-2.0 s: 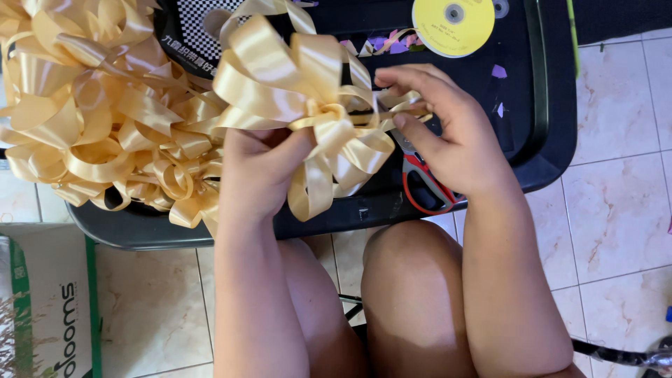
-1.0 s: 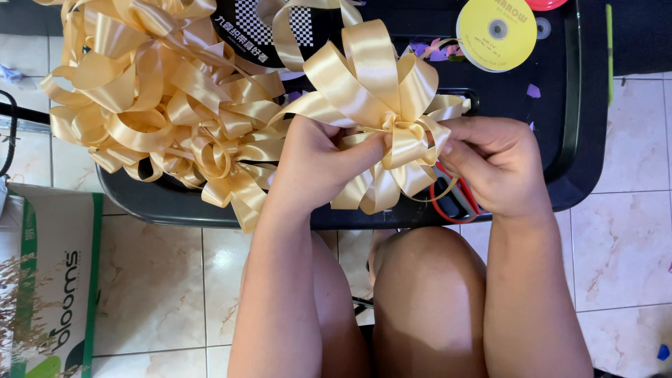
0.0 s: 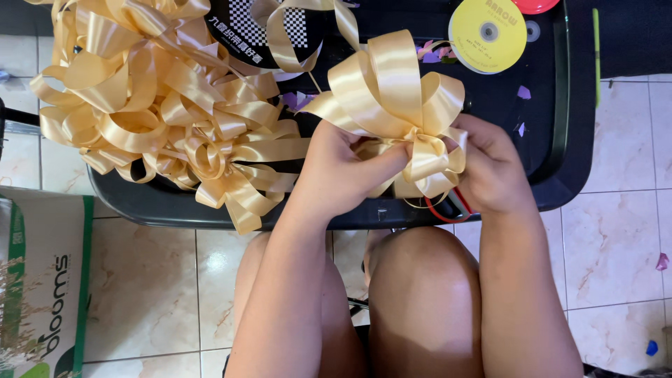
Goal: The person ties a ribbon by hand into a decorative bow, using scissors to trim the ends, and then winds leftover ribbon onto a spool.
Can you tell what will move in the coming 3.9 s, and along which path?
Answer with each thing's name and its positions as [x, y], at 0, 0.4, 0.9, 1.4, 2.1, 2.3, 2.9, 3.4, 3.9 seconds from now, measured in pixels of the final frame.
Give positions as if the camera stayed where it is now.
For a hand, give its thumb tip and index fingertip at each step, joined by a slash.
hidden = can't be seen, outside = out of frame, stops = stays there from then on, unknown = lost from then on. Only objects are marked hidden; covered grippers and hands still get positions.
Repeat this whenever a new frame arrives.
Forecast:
gold satin ribbon bow: [397, 121] [449, 152] [423, 145] [409, 163] [369, 169] [370, 170] [364, 167] [344, 158] [361, 168]
thin gold ribbon strip: [430, 203] [419, 256] [521, 152] [489, 179] [440, 155] [436, 155] [400, 154] [419, 150] [439, 131]
left hand: [407, 145]/[414, 131] [464, 175]/[474, 147] [435, 172]/[436, 138] [414, 198]/[422, 159] [383, 200]/[372, 142] [386, 201]/[380, 141] [378, 201]/[368, 137] [357, 191]/[352, 164] [373, 205]/[369, 175]
right hand: [447, 136]/[427, 134] [470, 130]/[456, 137] [513, 96]/[500, 136] [515, 110]/[485, 97] [454, 142]/[454, 150] [458, 139]/[457, 147] [409, 166]/[398, 172] [415, 182]/[411, 175] [410, 179]/[427, 174]

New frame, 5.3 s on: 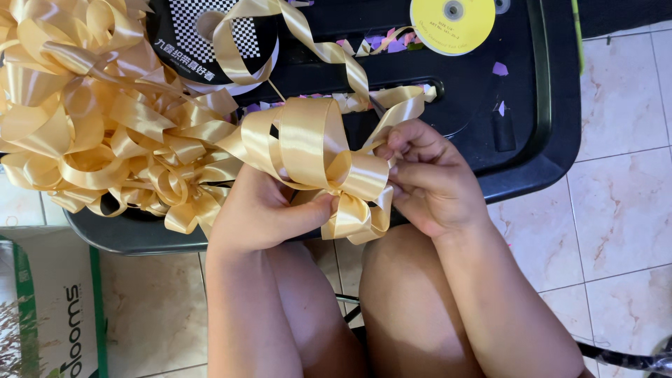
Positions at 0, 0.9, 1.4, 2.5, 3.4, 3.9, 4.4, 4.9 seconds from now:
gold satin ribbon bow: [320, 166] [331, 176] [305, 166] [306, 163] [377, 127] [390, 115] [409, 131] [419, 148]
thin gold ribbon strip: [386, 158] [447, 129] [391, 224] [394, 161] [458, 176] [443, 143] [481, 181] [462, 164]
left hand: [333, 198]/[328, 157] [346, 207]/[344, 174] [319, 202]/[338, 159] [325, 201]/[325, 159] [384, 132]/[389, 125] [417, 116]/[411, 126] [434, 134]/[424, 146] [442, 161]/[435, 170]
right hand: [388, 175]/[394, 148] [391, 137]/[402, 138] [380, 189]/[373, 180] [426, 131]/[419, 128] [464, 236]/[457, 243] unknown

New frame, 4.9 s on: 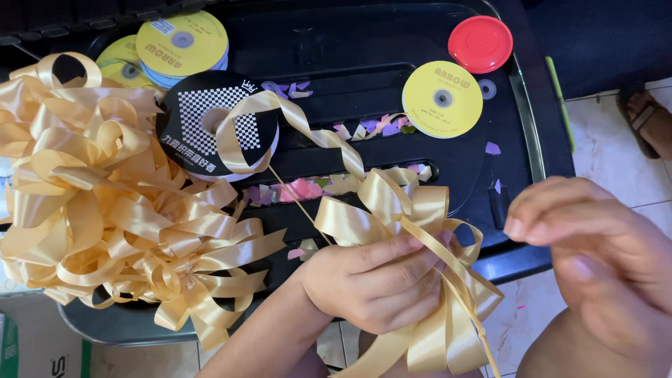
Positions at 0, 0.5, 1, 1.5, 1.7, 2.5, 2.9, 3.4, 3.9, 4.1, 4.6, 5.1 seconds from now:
gold satin ribbon bow: [412, 257] [410, 258] [403, 244] [412, 256] [411, 251] [413, 262] [378, 275] [396, 246] [397, 240] [397, 240] [395, 235] [406, 233]
thin gold ribbon strip: [457, 278] [471, 268] [434, 228] [445, 249] [448, 261] [426, 274] [396, 271] [439, 248] [430, 248] [427, 250] [427, 264] [444, 259]
left hand: [435, 277]/[429, 278] [431, 285]/[433, 274] [416, 232]/[419, 248] [411, 286]/[436, 263] [416, 275]/[431, 253] [395, 256]/[402, 236] [356, 248]/[371, 248] [412, 258]/[411, 269] [396, 263]/[415, 276] [392, 261]/[413, 280] [404, 262]/[402, 267] [417, 261]/[428, 252]
right hand: [571, 264]/[535, 239] [467, 303]/[482, 297] [414, 171]/[426, 180] [401, 162]/[414, 173] [400, 166]/[409, 177] [411, 171]/[420, 179] [408, 175]/[420, 182] [507, 198]/[508, 195] [433, 250]/[427, 252] [429, 239]/[428, 252] [420, 224]/[418, 249] [423, 155]/[412, 183]

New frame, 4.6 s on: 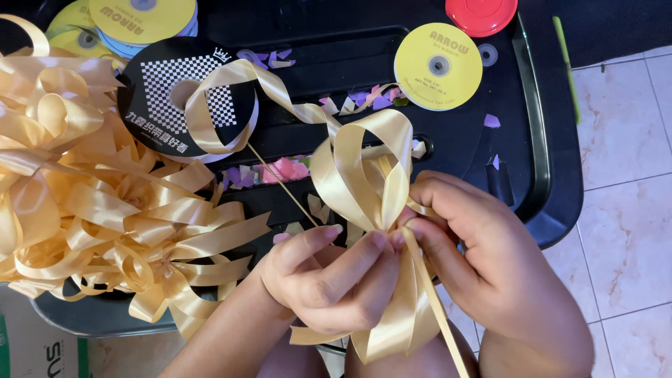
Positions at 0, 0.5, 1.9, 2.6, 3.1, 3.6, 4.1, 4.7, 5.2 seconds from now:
gold satin ribbon bow: [383, 226] [395, 223] [429, 248] [375, 241] [347, 268] [331, 229] [329, 188] [332, 193] [321, 205]
thin gold ribbon strip: [418, 257] [439, 249] [489, 303] [418, 213] [394, 260] [387, 233] [359, 259] [328, 179] [360, 206]
left hand: [393, 255]/[391, 260] [408, 254]/[421, 243] [462, 284]/[488, 259] [314, 259]/[329, 268] [286, 256]/[302, 291] [253, 203]/[268, 215] [365, 231]/[374, 228] [338, 207]/[344, 195] [320, 188]/[333, 187]
right hand: [411, 213]/[409, 240] [416, 133]/[404, 165] [436, 139]/[430, 170] [490, 152]/[498, 168] [482, 220]/[473, 242] [496, 221]/[482, 230] [381, 230]/[358, 241] [355, 182]/[346, 190] [370, 252]/[356, 256]

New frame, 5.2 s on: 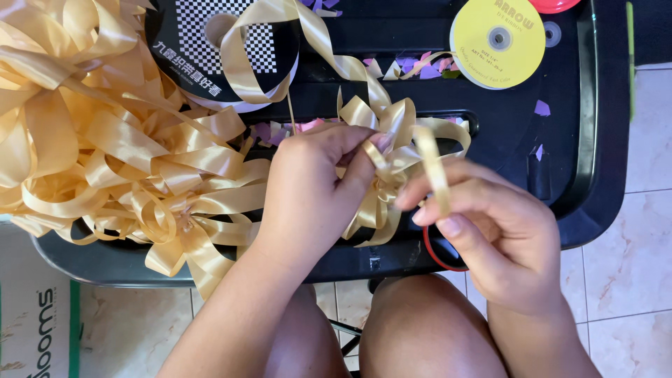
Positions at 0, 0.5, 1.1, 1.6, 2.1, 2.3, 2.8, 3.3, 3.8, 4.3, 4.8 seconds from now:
gold satin ribbon bow: [380, 163] [380, 153] [375, 135] [368, 164] [371, 166] [372, 158] [375, 166] [382, 163] [383, 141] [386, 146] [348, 194]
thin gold ribbon strip: [425, 168] [391, 129] [410, 209] [400, 177] [411, 159] [419, 158] [410, 137] [422, 139] [442, 100] hidden hidden
left hand: [377, 145]/[387, 147] [395, 167]/[374, 181] [392, 156]/[422, 133] [337, 186]/[353, 156] [363, 224]/[360, 235] [368, 204]/[370, 221] [393, 239]/[379, 254] [343, 254]/[335, 262] [385, 218]/[375, 197] [342, 136]/[360, 140] [331, 170]/[336, 144]
right hand: [441, 217]/[419, 220] [416, 154]/[397, 159] [395, 183]/[388, 201] [395, 167]/[383, 166] [449, 135]/[460, 144] [440, 130]/[454, 145] [431, 69]/[443, 89] [449, 65]/[463, 82] [463, 105]/[476, 104] [500, 174]/[496, 146] [370, 183]/[358, 156]

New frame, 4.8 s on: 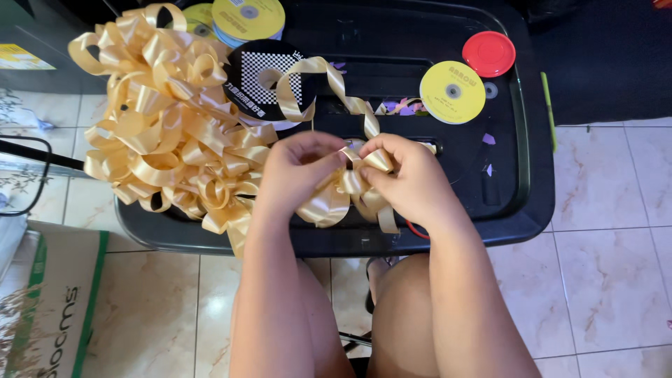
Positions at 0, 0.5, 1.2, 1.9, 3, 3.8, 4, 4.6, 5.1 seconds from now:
gold satin ribbon bow: [352, 181] [361, 163] [345, 121] [329, 113] [332, 110] [367, 160] [367, 152] [358, 167] [354, 169]
left hand: [341, 162]/[345, 147] [359, 175]/[348, 164] [325, 114]/[319, 136] [297, 112]/[301, 119] [306, 101]/[303, 127] [376, 141]/[379, 102] [380, 145]/[374, 98] [380, 149]/[378, 126] [366, 157]/[375, 151]
right hand: [366, 175]/[359, 157] [378, 144]/[384, 117] [342, 221]/[321, 191] [367, 202]/[348, 175] [362, 182]/[370, 178] [384, 147]/[409, 117] [384, 148]/[410, 115] [391, 145]/[411, 117] [390, 151]/[406, 120]

